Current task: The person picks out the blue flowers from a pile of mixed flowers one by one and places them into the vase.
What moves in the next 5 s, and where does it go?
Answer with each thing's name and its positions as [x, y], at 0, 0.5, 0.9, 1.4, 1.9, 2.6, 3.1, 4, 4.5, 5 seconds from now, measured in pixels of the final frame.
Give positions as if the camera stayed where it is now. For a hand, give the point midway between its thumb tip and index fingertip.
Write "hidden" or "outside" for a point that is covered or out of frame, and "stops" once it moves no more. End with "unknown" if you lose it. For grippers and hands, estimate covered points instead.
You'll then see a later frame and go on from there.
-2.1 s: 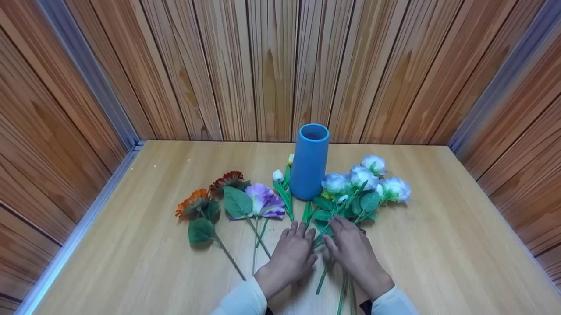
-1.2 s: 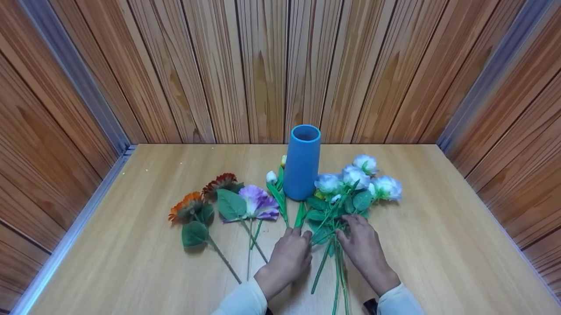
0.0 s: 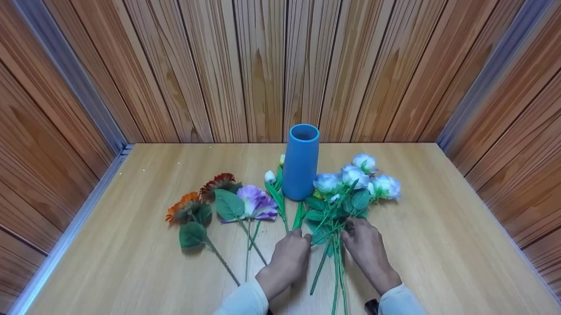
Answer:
pale blue artificial rose: [384, 187] [384, 187] [385, 186] [388, 185] [388, 185] [390, 180] [390, 179] [399, 176] [405, 166] [410, 156]
left hand: [311, 245] [309, 249] [309, 248] [312, 248] [315, 248] [316, 248] [318, 249] [321, 248] [321, 244] [320, 235]
right hand: [348, 225] [351, 225] [352, 228] [352, 225] [355, 220] [355, 218] [354, 219] [357, 215] [357, 209] [358, 200]

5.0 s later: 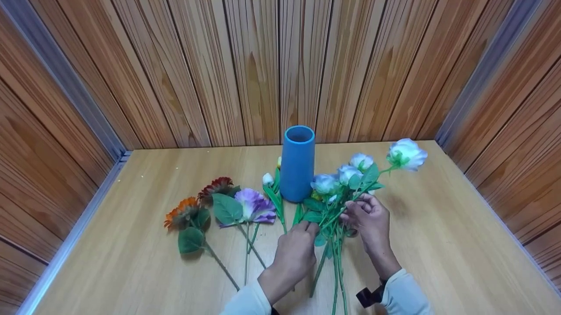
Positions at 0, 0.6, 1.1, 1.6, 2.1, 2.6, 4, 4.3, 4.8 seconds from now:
pale blue artificial rose: [407, 155] [417, 143] [433, 129] [463, 109] [502, 81] [537, 52] [503, 26] [475, 27] [439, 34]
left hand: [319, 237] [314, 233] [308, 231] [300, 235] [302, 242] [303, 248] [302, 255] stops
right hand: [355, 201] [362, 187] [372, 174] [386, 154] [397, 125] [412, 95] [370, 90] [356, 96] [339, 106]

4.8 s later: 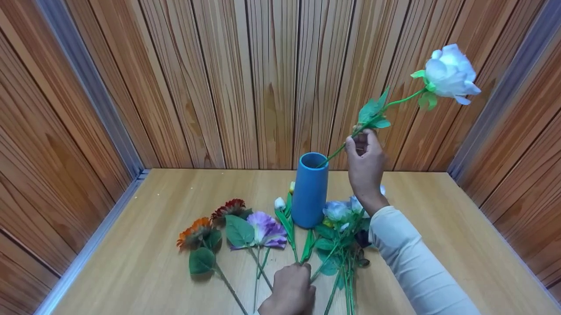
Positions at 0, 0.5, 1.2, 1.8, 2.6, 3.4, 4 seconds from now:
pale blue artificial rose: [450, 74] [432, 78] [418, 81] [405, 87] [390, 97] [383, 101] [392, 114]
right hand: [354, 136] [346, 139] [339, 144] [334, 150] [329, 157] stops

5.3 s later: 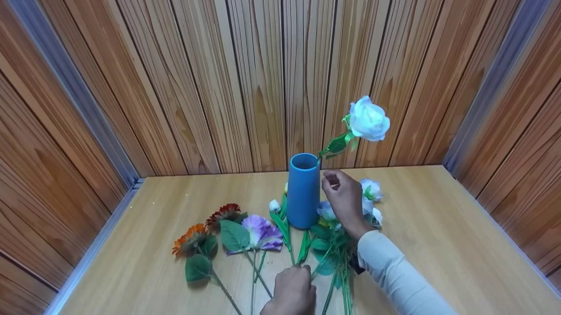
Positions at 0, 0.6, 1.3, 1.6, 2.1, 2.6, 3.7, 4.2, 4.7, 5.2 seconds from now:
pale blue artificial rose: [366, 206] [366, 206] [366, 206] [366, 206] [366, 206] [366, 206] [356, 188] [352, 180] stops
left hand: [314, 285] [316, 283] [315, 278] [316, 279] [317, 279] [318, 277] stops
right hand: [327, 177] [329, 194] [331, 216] [336, 219] [339, 221] [338, 221] [343, 227] [339, 224] stops

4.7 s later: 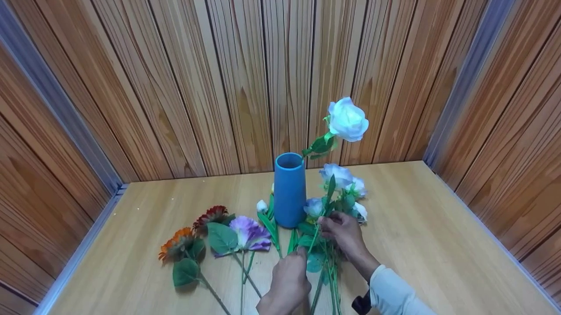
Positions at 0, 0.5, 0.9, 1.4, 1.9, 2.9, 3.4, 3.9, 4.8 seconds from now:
pale blue artificial rose: [336, 176] [337, 177] [345, 178] [353, 175] [373, 170] [450, 149] [517, 125] [515, 104] [428, 97]
right hand: [326, 216] [326, 218] [330, 217] [335, 213] [350, 208] [402, 184] [432, 164] [414, 152] [363, 136]

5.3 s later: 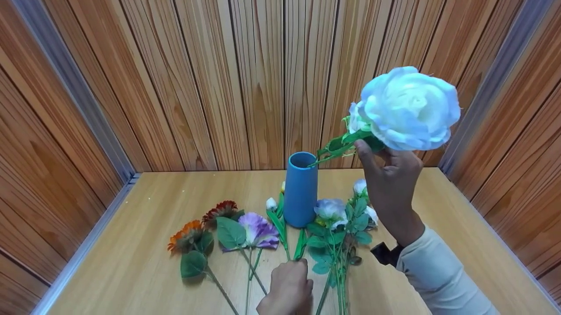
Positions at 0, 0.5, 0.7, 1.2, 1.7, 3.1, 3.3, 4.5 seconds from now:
pale blue artificial rose: [409, 108] [393, 103] [390, 102] [370, 103] [361, 105] [348, 111] [346, 112] [339, 121]
left hand: [311, 279] [312, 280] [314, 280] [322, 280] [328, 284] [331, 288] [332, 285] [332, 282]
right hand: [366, 138] [359, 135] [358, 134] [348, 135] [343, 137] [336, 140] [335, 141] [329, 146]

